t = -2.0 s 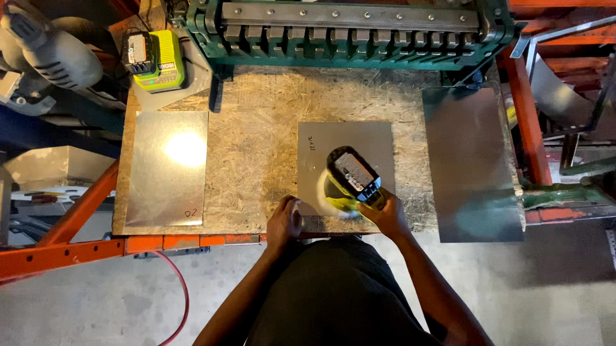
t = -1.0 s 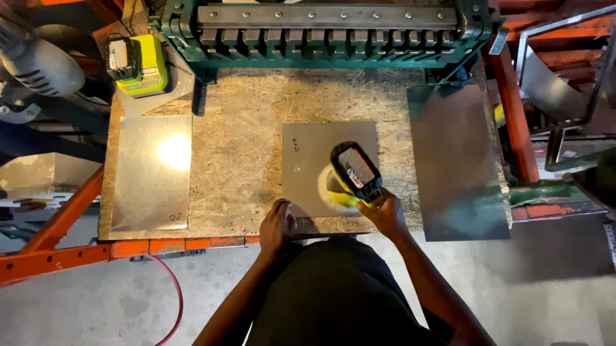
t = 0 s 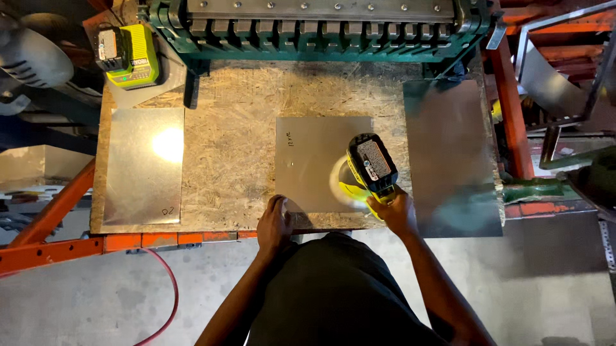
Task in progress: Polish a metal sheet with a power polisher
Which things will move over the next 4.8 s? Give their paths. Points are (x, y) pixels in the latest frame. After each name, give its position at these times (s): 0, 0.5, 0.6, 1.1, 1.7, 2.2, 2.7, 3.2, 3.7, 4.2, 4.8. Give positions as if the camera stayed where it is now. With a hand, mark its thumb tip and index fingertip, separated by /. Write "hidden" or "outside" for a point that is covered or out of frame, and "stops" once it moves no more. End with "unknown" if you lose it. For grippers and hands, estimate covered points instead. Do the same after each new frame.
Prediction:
yellow-green cordless polisher: (368, 172) (366, 154) (365, 156) (369, 136) (359, 131) (338, 130) (314, 123) (300, 123) (302, 142) (302, 159) (302, 173)
left hand: (288, 214)/(286, 200) (287, 214)/(286, 199) (288, 216)/(286, 200) (286, 215)/(285, 200) (283, 214)/(284, 200) (283, 216)/(285, 200) (280, 219)/(282, 200) (274, 220)/(277, 202) (272, 217)/(278, 202) (266, 211)/(274, 200) (260, 213)/(262, 200)
right hand: (367, 198)/(378, 193) (363, 180)/(375, 177) (363, 180)/(374, 177) (370, 156)/(381, 156) (364, 148)/(372, 146) (345, 146)/(354, 142) (322, 142)/(329, 139) (309, 142)/(313, 137) (315, 151)/(314, 155) (310, 183)/(319, 177) (309, 197)/(319, 193)

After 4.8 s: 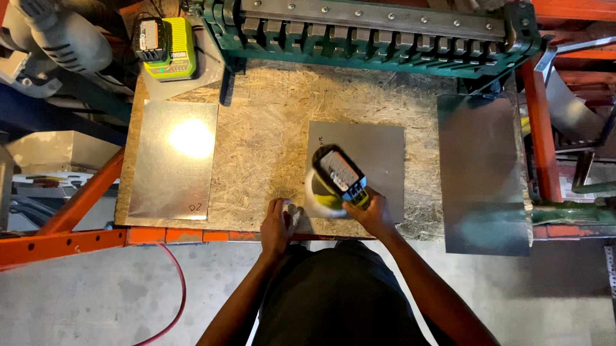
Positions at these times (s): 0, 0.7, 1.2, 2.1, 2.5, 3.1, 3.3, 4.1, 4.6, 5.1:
yellow-green cordless polisher: (335, 180) (364, 181) (398, 186) (405, 197) (396, 186) (371, 157) (361, 146) (332, 122) (332, 155) (325, 188)
left hand: (286, 216)/(290, 204) (297, 216)/(304, 206) (302, 221)/(309, 206) (305, 223)/(308, 206) (304, 225)/(307, 207) (302, 227)/(306, 208) (300, 229)/(304, 210) (297, 238)/(298, 216) (293, 229)/(288, 207) (291, 221)/(283, 202)
right hand: (341, 204)/(350, 201) (366, 206)/(377, 201) (398, 209)/(408, 206) (409, 221)/(420, 217) (396, 210)/(406, 205) (372, 178)/(384, 173) (362, 167)/(373, 161) (335, 140)/(342, 143) (334, 182)/(342, 174) (334, 216)/(343, 204)

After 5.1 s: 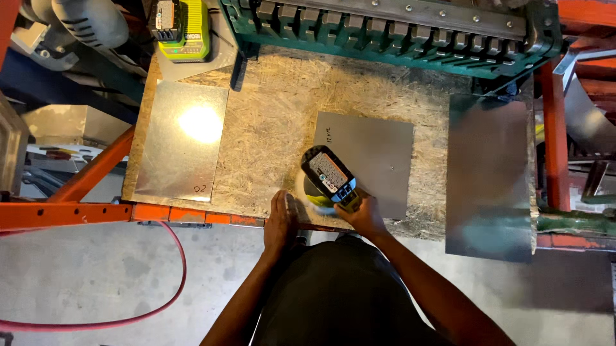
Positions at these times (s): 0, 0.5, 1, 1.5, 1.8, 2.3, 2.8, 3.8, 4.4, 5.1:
yellow-green cordless polisher: (328, 180) (343, 177) (389, 183) (413, 187) (409, 171) (420, 136) (419, 124) (343, 171) (337, 176) (403, 180)
left hand: (292, 210)/(286, 191) (297, 212)/(294, 190) (310, 211)/(315, 190) (315, 213)/(319, 197) (314, 213)/(319, 197) (314, 214)/(320, 197) (312, 216)/(319, 197) (293, 213)/(298, 197) (291, 217)/(296, 201) (301, 213)/(308, 200)
right hand: (335, 208)/(345, 197) (345, 204)/(355, 196) (389, 211)/(399, 206) (406, 206)/(416, 205) (402, 192)/(411, 191) (414, 155)/(420, 160) (413, 142)/(420, 146) (331, 195)/(353, 187) (337, 206)/(347, 200) (397, 204)/(405, 204)

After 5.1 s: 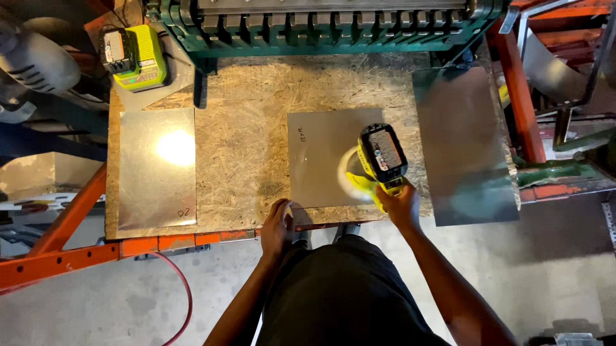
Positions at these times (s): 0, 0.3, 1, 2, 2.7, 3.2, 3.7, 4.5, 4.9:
yellow-green cordless polisher: (378, 163) (392, 159) (359, 149) (314, 134) (371, 120) (374, 113) (334, 115) (321, 120) (389, 152)
left hand: (287, 216)/(291, 201) (288, 215)/(292, 200) (291, 215)/(296, 204) (292, 216)/(294, 204) (295, 212)/(296, 201) (295, 212)/(297, 201) (293, 214)/(296, 203) (287, 216)/(290, 203) (304, 161)/(305, 148)
right hand: (377, 188)/(385, 186) (387, 180)/(397, 181) (359, 173)/(368, 173) (315, 160)/(323, 155) (365, 145)/(372, 142) (369, 135)/(376, 135) (331, 136)/(340, 130) (320, 145)/(334, 135) (382, 181)/(393, 175)

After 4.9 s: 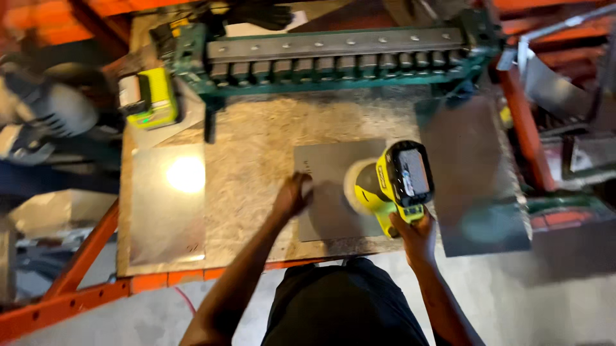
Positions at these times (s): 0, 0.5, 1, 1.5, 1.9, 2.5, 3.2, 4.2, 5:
yellow-green cordless polisher: (395, 185) (450, 220) (484, 217) (500, 209) (467, 206) (397, 216) (374, 209) (320, 182) (281, 148)
square grey metal sheet: (342, 189) (342, 190) (346, 184) (319, 152) (314, 186) (316, 190) stops
left hand: (310, 192)/(311, 179) (319, 167)/(311, 132) (317, 152)/(315, 135) (284, 178)/(294, 171) (278, 239)/(291, 225) (281, 250)/(288, 228) (281, 255)/(288, 242) (275, 257)/(279, 245) (273, 265)/(275, 252)
right hand: (389, 215)/(400, 207) (438, 252)/(449, 241) (468, 246)/(482, 229) (482, 242)/(502, 233) (449, 238)/(480, 212) (395, 248)/(403, 237) (370, 237)/(382, 232) (325, 207)/(335, 202) (289, 170)/(294, 158)

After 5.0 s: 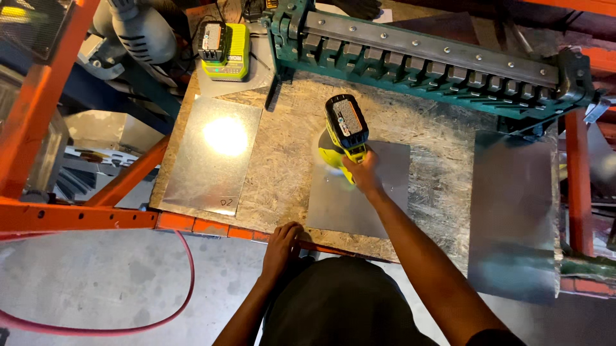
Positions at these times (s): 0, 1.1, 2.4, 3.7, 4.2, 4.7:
yellow-green cordless polisher: (343, 134) (380, 182) (396, 212) (342, 135) (330, 154) (340, 179)
left hand: (298, 243)/(304, 232) (308, 239)/(316, 229) (310, 237)/(319, 227) (295, 243)/(302, 234) stops
right hand: (345, 157)/(352, 147) (377, 208)/(388, 204) (395, 241)/(406, 236) (345, 157)/(347, 153) (333, 181)/(341, 169) (340, 211)/(349, 199)

